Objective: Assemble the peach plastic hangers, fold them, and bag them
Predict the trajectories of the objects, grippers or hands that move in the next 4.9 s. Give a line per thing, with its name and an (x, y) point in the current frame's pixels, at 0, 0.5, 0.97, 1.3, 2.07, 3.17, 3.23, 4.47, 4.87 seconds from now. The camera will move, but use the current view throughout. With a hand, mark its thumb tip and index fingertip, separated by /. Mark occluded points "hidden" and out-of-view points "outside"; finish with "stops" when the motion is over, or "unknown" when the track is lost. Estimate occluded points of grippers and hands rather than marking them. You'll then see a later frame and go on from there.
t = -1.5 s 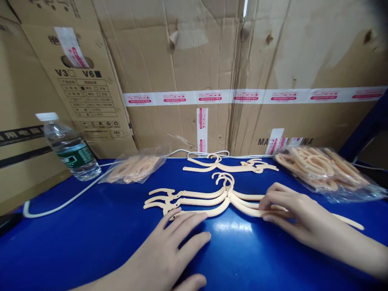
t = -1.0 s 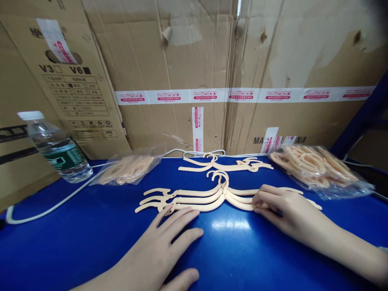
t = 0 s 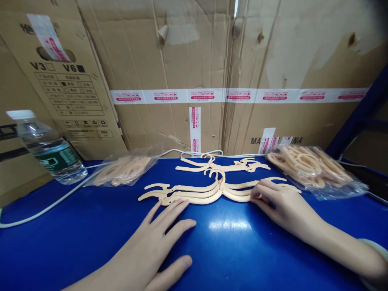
right hand: (256, 195)/(254, 201) (254, 200)/(250, 205) (254, 203)/(253, 209) (259, 200)/(249, 177) (258, 190)/(247, 184) (254, 219)/(253, 230) (255, 218)/(253, 229) (254, 223)/(255, 234) (251, 206)/(259, 218)

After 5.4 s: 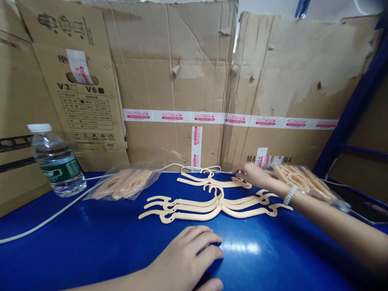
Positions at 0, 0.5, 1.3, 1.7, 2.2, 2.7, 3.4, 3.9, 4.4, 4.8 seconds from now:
peach plastic hanger: (210, 179) (210, 179) (210, 179) (210, 180) (213, 169) (234, 184) (240, 201) (239, 209) (233, 212) (229, 203)
small peach hanger end piece: (238, 178) (237, 177) (194, 214) (194, 218) (194, 215) (161, 199) (168, 203) (167, 205) (161, 206) (155, 207)
left hand: (222, 284)/(225, 260) (221, 284)/(225, 259) (217, 229)/(208, 233) (216, 230)/(206, 236) (213, 235)/(206, 236) (185, 205)/(177, 208) (183, 211)/(182, 215) (185, 216)/(180, 223) (185, 216)/(172, 220) (184, 212)/(172, 216)
right hand: (234, 174)/(233, 174) (231, 174)/(232, 173) (216, 245)/(220, 255) (227, 186)/(223, 184) (230, 178)/(233, 179) (252, 198)/(248, 199) (257, 208)/(250, 203) (259, 209)/(257, 212) (257, 217)/(249, 213) (255, 219)/(246, 212)

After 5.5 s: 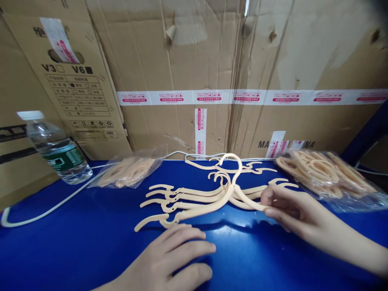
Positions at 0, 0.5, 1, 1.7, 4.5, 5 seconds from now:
peach plastic hanger: (233, 188) (231, 203) (228, 200) stops
small peach hanger end piece: (159, 219) (158, 211) (158, 208) (160, 200) stops
left hand: (203, 285)/(226, 280) (206, 280)/(217, 266) (204, 286)/(216, 255) (203, 278)/(211, 235) unknown
right hand: (261, 207)/(266, 212) (268, 214)/(266, 221) (263, 208)/(260, 214) (261, 206)/(256, 212) (251, 242)/(262, 248) (251, 239)/(260, 249)

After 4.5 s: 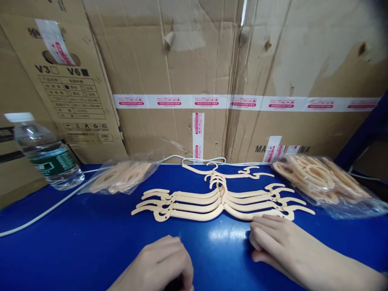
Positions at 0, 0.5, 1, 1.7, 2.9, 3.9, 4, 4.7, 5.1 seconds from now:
small peach hanger end piece: (247, 169) (247, 169) (247, 169) (247, 169) (247, 169) (246, 168) (244, 168) (223, 178) (201, 211)
right hand: (249, 252)/(261, 259) (249, 249)/(259, 260) (250, 256)/(261, 262) (250, 254)/(258, 267) (253, 254)/(263, 272) (237, 170)/(237, 167) (237, 172)/(237, 169) (236, 179)/(236, 181) (233, 248)/(239, 258)

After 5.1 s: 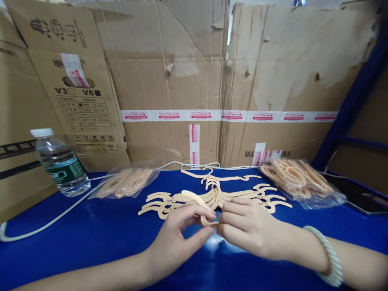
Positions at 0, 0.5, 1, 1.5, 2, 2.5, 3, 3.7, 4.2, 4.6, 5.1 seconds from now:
peach plastic hanger: (210, 175) (211, 176) (217, 168) (227, 193) (232, 198) (234, 197) (234, 205) (231, 211) (228, 206) (225, 196) (227, 187)
small peach hanger end piece: (199, 205) (186, 205) (175, 206) (165, 207) (166, 206) (166, 206) (166, 207) (164, 209) (160, 209) (154, 211) (153, 213)
left hand: (211, 231)/(214, 222) (201, 220)/(176, 214) (193, 221)/(183, 210) (184, 213)/(178, 212) (181, 207)/(178, 212) (180, 210)/(175, 214) (182, 210)/(180, 215) (182, 216)/(175, 217) (181, 220)/(167, 217) (181, 214)/(167, 215) (180, 208)/(171, 213)
right hand: (223, 229)/(228, 238) (224, 179)/(224, 177) (232, 176)/(234, 177) (246, 202)/(239, 197) (249, 206)/(244, 203) (249, 203)/(244, 202) (253, 204)/(258, 214) (251, 210)/(241, 210) (248, 213)/(240, 210) (249, 212)/(242, 207) (247, 208)/(246, 205)

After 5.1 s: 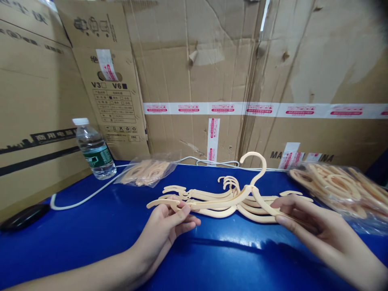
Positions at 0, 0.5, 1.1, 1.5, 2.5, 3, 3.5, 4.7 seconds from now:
peach plastic hanger: (236, 205) (236, 205) (236, 205) (238, 204) (228, 182) stops
peach plastic hanger: (234, 198) (234, 198) (234, 198) (236, 198) (227, 179) stops
peach plastic hanger: (232, 192) (232, 192) (232, 192) (234, 193) (225, 175) stops
peach plastic hanger: (238, 209) (238, 209) (238, 209) (239, 207) (228, 185) stops
peach plastic hanger: (250, 188) (241, 200) (238, 214) (237, 210) (228, 187) stops
small peach hanger end piece: hidden (175, 203) (175, 203) (177, 196) (179, 179) stops
small peach hanger end piece: (169, 205) (171, 223) (172, 208) (176, 200) (179, 182) stops
right hand: (277, 217)/(275, 214) (271, 221)/(273, 228) (273, 229)/(270, 236) (255, 229)/(248, 199) (252, 199)/(245, 183) (268, 199)/(255, 192) (271, 196)/(262, 191) (271, 206)/(261, 201)

